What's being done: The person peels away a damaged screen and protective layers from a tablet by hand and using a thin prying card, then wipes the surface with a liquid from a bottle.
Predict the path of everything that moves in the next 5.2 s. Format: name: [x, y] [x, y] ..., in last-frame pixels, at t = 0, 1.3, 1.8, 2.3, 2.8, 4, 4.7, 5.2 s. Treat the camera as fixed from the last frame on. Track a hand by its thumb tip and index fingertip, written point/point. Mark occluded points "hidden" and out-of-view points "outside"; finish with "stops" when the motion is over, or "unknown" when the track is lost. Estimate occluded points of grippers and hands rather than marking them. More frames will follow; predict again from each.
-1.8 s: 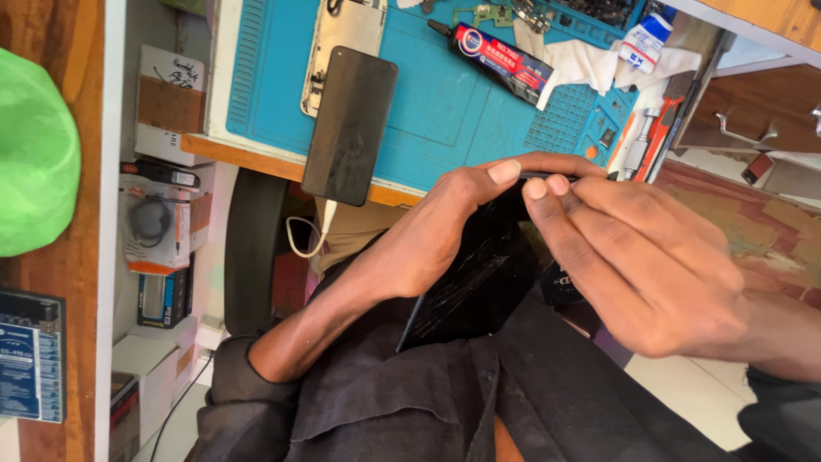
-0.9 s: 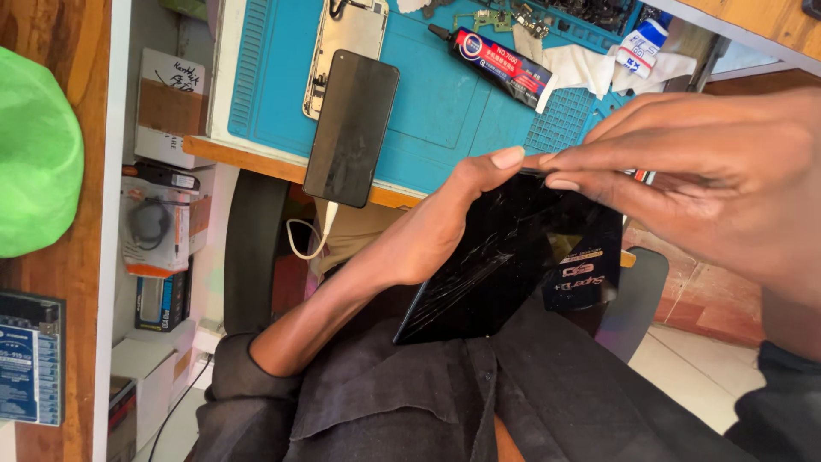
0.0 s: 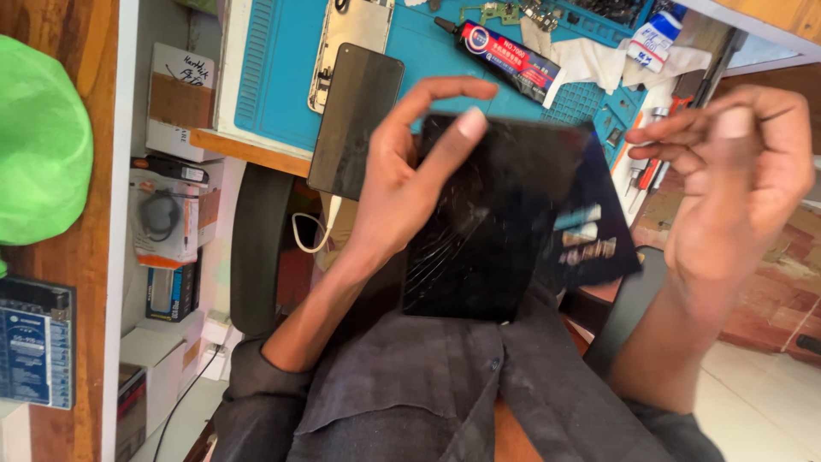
black tablet with cracked screen: [488, 216] [497, 96] [516, 177] [516, 116] [480, 159] [443, 103] [463, 102] [470, 102]
thin Super D+ prying card: [593, 231] [581, 26] [582, 54] [420, 59] [398, 250] [362, 234] [386, 254] [373, 222]
small metal blade: hidden [566, 155] [702, 128] [664, 124] [624, 120] [584, 176] [576, 178] [586, 175]
left hand: [474, 124]/[487, 97] [409, 46]/outside [343, 53]/[498, 93] [487, 242]/[494, 167] [385, 132]/[466, 134] [288, 122]/[492, 35] [356, 146]/[527, 56] [342, 93]/[532, 54]
right hand: [726, 117]/[694, 123] [552, 154]/[581, 160] [617, 148]/[691, 134] [665, 98]/[660, 91] [554, 136]/[610, 124] [594, 201]/[614, 182] [572, 184]/[583, 166] [597, 191]/[602, 173]

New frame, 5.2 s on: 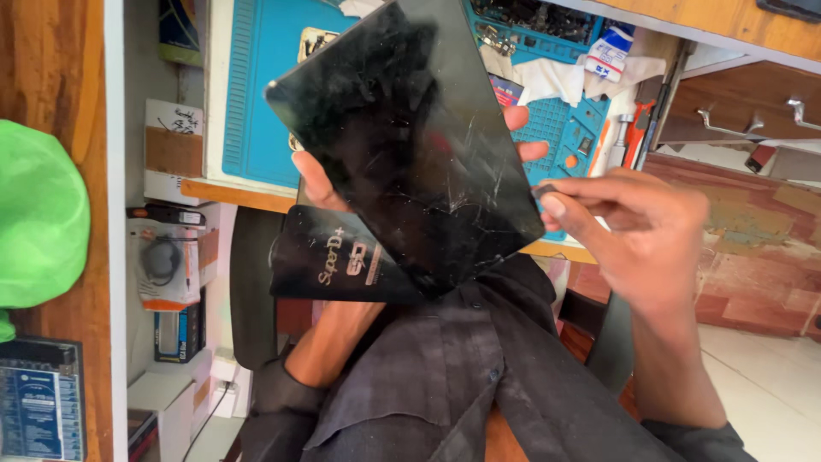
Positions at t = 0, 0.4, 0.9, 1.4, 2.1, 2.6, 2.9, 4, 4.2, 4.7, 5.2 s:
black tablet with cracked screen: [410, 144] [386, 146] [382, 151] [384, 153] [387, 151] [397, 148] [406, 141] [432, 136] [429, 132] [428, 138] [430, 139]
thin Super D+ prying card: [336, 257] [324, 257] [325, 266] [327, 270] [337, 276] [343, 267] [343, 246] [373, 211] [376, 213] [372, 205] [368, 202]
small metal blade: [543, 191] [552, 207] [540, 198] [537, 199] [525, 200] [523, 195] [526, 188] hidden hidden hidden [505, 161]
left hand: [285, 156]/[470, 93] [221, 175]/[407, 68] [214, 192]/[402, 78] [229, 197]/[402, 82] [246, 191]/[427, 99] [294, 175]/[444, 98] [300, 137]/[459, 88] [313, 114]/[417, 91] [323, 117]/[421, 95] [334, 108]/[424, 91] [343, 111]/[423, 95]
right hand: [554, 205]/[557, 188] [563, 217]/[566, 196] [547, 207]/[559, 188] [546, 207]/[559, 196] [536, 209]/[543, 200] [530, 201]/[532, 182] [538, 204]/[543, 185] [525, 186]/[533, 174] [513, 183]/[520, 169] [507, 176]/[513, 163] [504, 165]/[504, 156]

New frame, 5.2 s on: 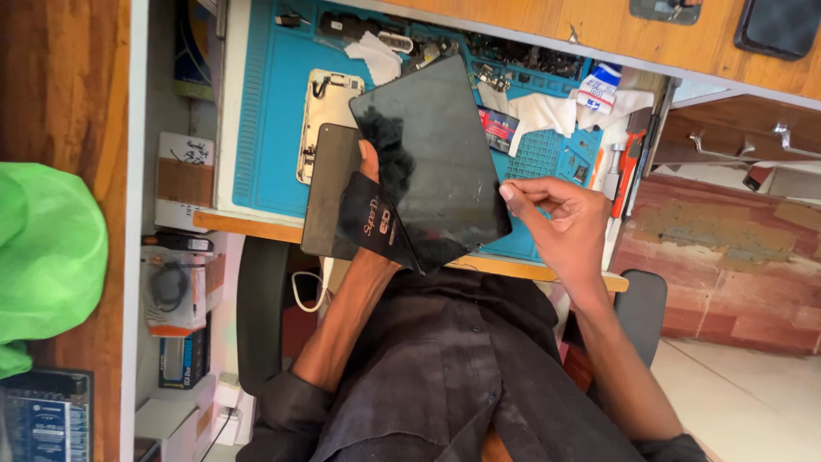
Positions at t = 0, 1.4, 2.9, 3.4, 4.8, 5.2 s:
black tablet with cracked screen: [434, 164] [428, 164] [464, 168] [442, 163] [449, 144] [451, 146]
thin Super D+ prying card: [375, 223] [389, 237] [421, 235] [400, 236] [405, 224] [404, 225]
left hand: [352, 140]/[427, 124] [368, 158]/[432, 149] [400, 158]/[454, 147] [369, 155]/[431, 124] [391, 140]/[444, 133] [394, 144]/[443, 135]
right hand: [503, 190]/[503, 181] [501, 184]/[504, 171] [552, 168]/[557, 157] [534, 166]/[534, 150] [526, 156]/[531, 140] [539, 153]/[539, 144]

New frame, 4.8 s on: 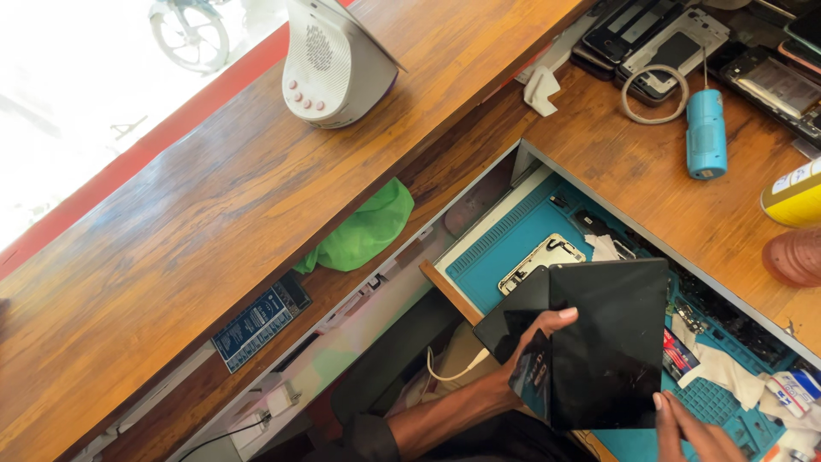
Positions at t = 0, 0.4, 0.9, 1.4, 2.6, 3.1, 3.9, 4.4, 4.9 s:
black tablet with cracked screen: [608, 344] [609, 346] [593, 353] [600, 356] [611, 363] [604, 356] [608, 354] [602, 347] [598, 346]
small metal blade: hidden hidden [653, 411] hidden [706, 444] [698, 438] hidden hidden [660, 410]
left hand: [571, 310]/[604, 334] [570, 314]/[604, 335] [558, 305]/[605, 324] [570, 316]/[606, 334] [571, 321]/[601, 326] [560, 317]/[588, 321] [574, 323]/[609, 324] [568, 328]/[597, 329] [561, 319]/[594, 324]
right hand: [656, 404]/[667, 394] [671, 409]/[674, 403] [653, 423]/[664, 406] [652, 431]/[663, 416] [705, 456]/[711, 438] [702, 453]/[717, 439] [686, 451]/[701, 441] [670, 432]/[678, 424] [660, 420]/[672, 415]

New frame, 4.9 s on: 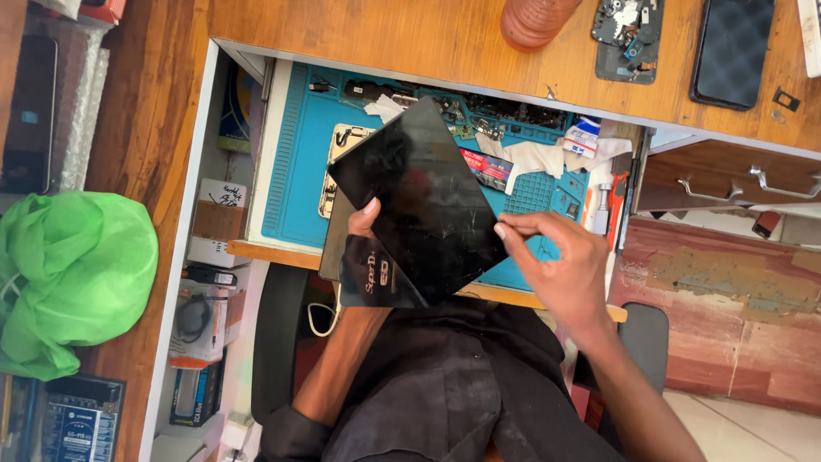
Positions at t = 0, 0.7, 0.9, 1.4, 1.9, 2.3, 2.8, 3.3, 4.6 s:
black tablet with cracked screen: [423, 201] [409, 219] [406, 216] [405, 204] [453, 175] [478, 193] [479, 183] [469, 180] [476, 170]
thin Super D+ prying card: [376, 273] [359, 282] [350, 282] [343, 269] [398, 246] [430, 246] [410, 199] [406, 192] [407, 237]
small metal blade: [498, 221] [496, 226] [496, 227] [494, 231] [543, 204] [552, 206] [536, 212] hidden [520, 211]
left hand: [374, 204]/[409, 183] [342, 191]/[434, 161] [328, 194]/[435, 158] [314, 183]/[442, 153] [388, 165]/[450, 150] [418, 174]/[430, 199] [431, 204]/[419, 191] [430, 221]/[431, 254] [478, 257]/[485, 270]
right hand: [502, 231]/[508, 218] [493, 244]/[495, 231] [487, 240]/[490, 226] [496, 232]/[492, 218] [541, 216]/[536, 203] [555, 214]/[542, 214] [536, 217]/[527, 222] [511, 200]/[495, 220] [512, 200]/[504, 229]

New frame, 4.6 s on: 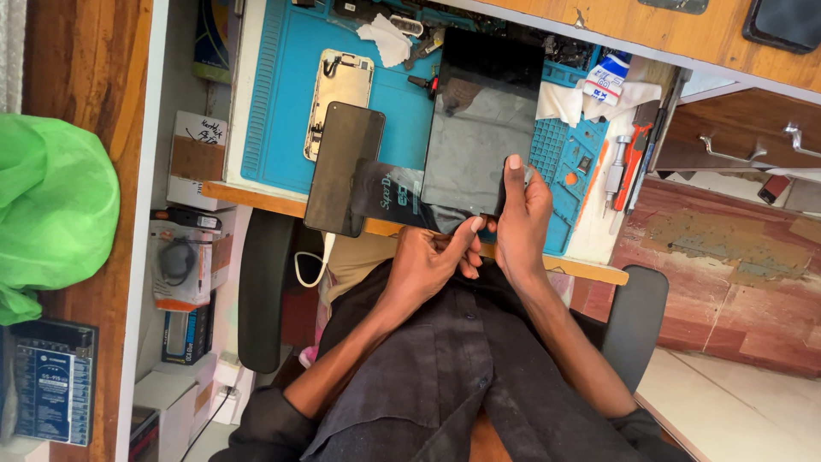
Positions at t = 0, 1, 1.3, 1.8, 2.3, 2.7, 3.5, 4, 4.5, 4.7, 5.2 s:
black tablet with cracked screen: [482, 123] [484, 126] [482, 122] [480, 123] [469, 125] [460, 130] stops
thin Super D+ prying card: [400, 196] [399, 206] [410, 218] [399, 213] [393, 207] [385, 205] [384, 202] stops
small metal blade: [529, 173] [529, 176] [528, 175] hidden hidden hidden [466, 217] [468, 221] [466, 220] stops
left hand: [478, 223]/[484, 236] [472, 224]/[475, 226] [476, 225]/[482, 228] [467, 226]/[470, 240] [460, 230]/[456, 251] [452, 235]/[446, 257] [454, 232]/[451, 260] [452, 231]/[449, 265] [454, 234]/[458, 245] [453, 231]/[458, 234] [451, 232]/[458, 234]
right hand: [521, 160]/[509, 192] [521, 161]/[507, 191] [517, 160]/[508, 194] [517, 161]/[494, 184] [509, 161]/[484, 181] [499, 163]/[478, 186] [473, 230]/[470, 208] [472, 228]/[475, 216] [472, 231]/[479, 212] [471, 231]/[479, 216] [468, 230]/[473, 210]

